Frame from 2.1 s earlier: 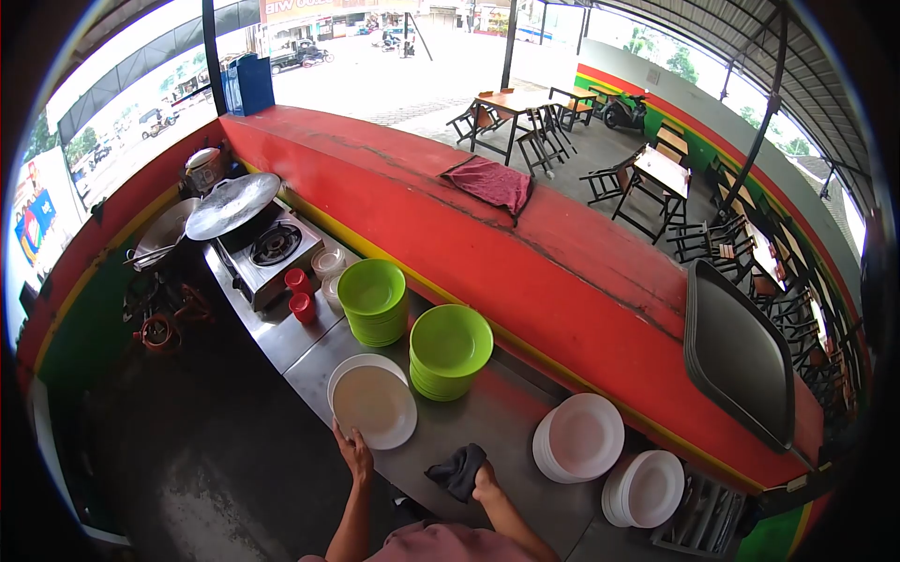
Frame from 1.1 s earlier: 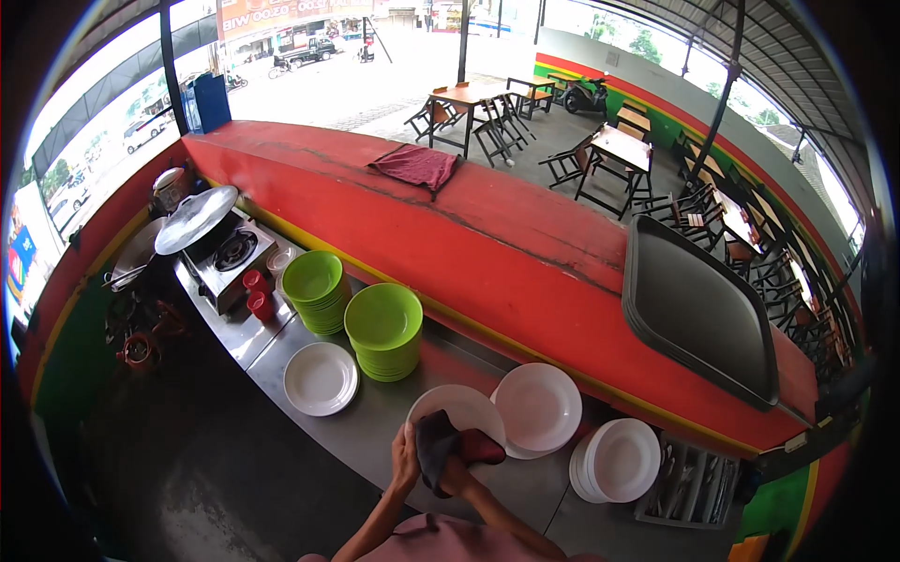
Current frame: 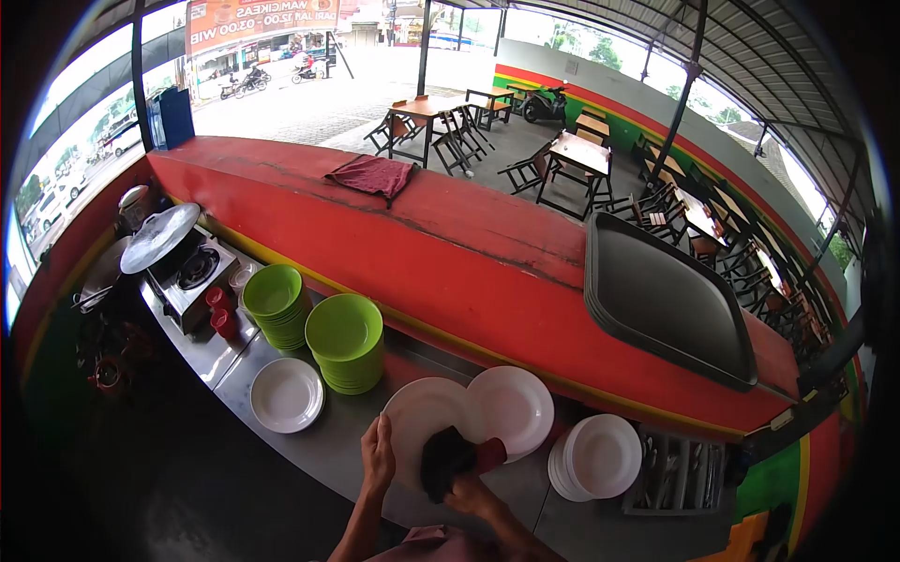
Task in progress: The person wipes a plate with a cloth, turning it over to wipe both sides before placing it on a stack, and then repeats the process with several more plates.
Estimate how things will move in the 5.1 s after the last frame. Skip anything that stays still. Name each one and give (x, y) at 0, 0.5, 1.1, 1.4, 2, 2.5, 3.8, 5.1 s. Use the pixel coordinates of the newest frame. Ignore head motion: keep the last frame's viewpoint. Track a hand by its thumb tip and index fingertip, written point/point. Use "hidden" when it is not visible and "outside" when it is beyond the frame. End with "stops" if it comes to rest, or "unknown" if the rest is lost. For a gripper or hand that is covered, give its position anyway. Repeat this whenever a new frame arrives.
white plate: (433, 433) (441, 444) (433, 452) (428, 451) (400, 432) (345, 393) (318, 381) (288, 364)
dark wiping cloth: (456, 459) (461, 452) (452, 461) (445, 462) (402, 440) (362, 411) (344, 399) (303, 403)
left hand: (382, 418)/(397, 426) (394, 427)/(405, 440) (384, 431)/(397, 440) (379, 430)/(394, 433) (351, 402)/(367, 413) (305, 367)/(317, 382) (281, 355)/(292, 370) (247, 354)/(263, 371)
right hand: (440, 492)/(430, 472) (443, 478)/(448, 470) (436, 489)/(443, 483) (428, 488)/(434, 481) (368, 464)/(377, 465) (330, 423)/(341, 420) (319, 413)/(326, 405) (284, 428)/(283, 407)

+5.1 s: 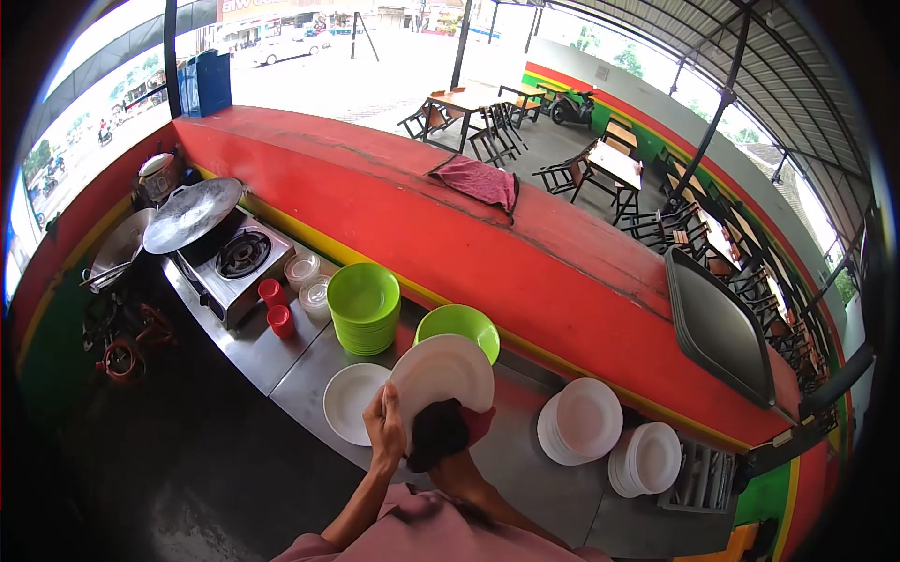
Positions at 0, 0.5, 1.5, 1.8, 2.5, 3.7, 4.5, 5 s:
white plate: (442, 393) (462, 407) (469, 409) (458, 409) (454, 413) (484, 423) (459, 416) (472, 445)
dark wiping cloth: (444, 430) (465, 417) (468, 413) (474, 408) (485, 406) (527, 401) (494, 430) (522, 449)
left hand: (390, 385)/(402, 400) (421, 395)/(427, 395) (430, 394)/(434, 394) (419, 395)/(423, 396) (422, 405)/(426, 393) (468, 459)/(461, 418) (417, 425)/(425, 421) (440, 430)/(446, 414)
right hand: (422, 458)/(418, 435) (440, 437)/(441, 424) (435, 434)/(436, 417) (453, 421)/(460, 410) (469, 419)/(475, 409) (514, 392)/(520, 382) (498, 410)/(496, 395) (516, 446)/(518, 428)

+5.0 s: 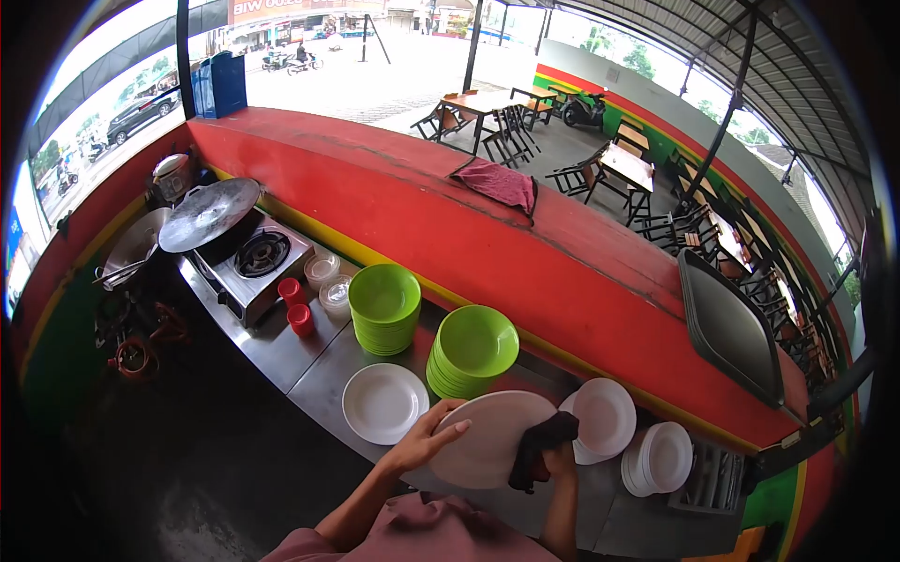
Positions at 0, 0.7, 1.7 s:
white plate: (495, 440) (512, 400) (607, 496)
dark wiping cloth: (541, 445) (528, 435) (619, 512)
left hand: (468, 424)/(472, 409) (457, 402)/(470, 400) (577, 504)/(577, 498)
right hand: (536, 442)/(538, 424) (547, 419)/(544, 409) (632, 501)/(628, 491)

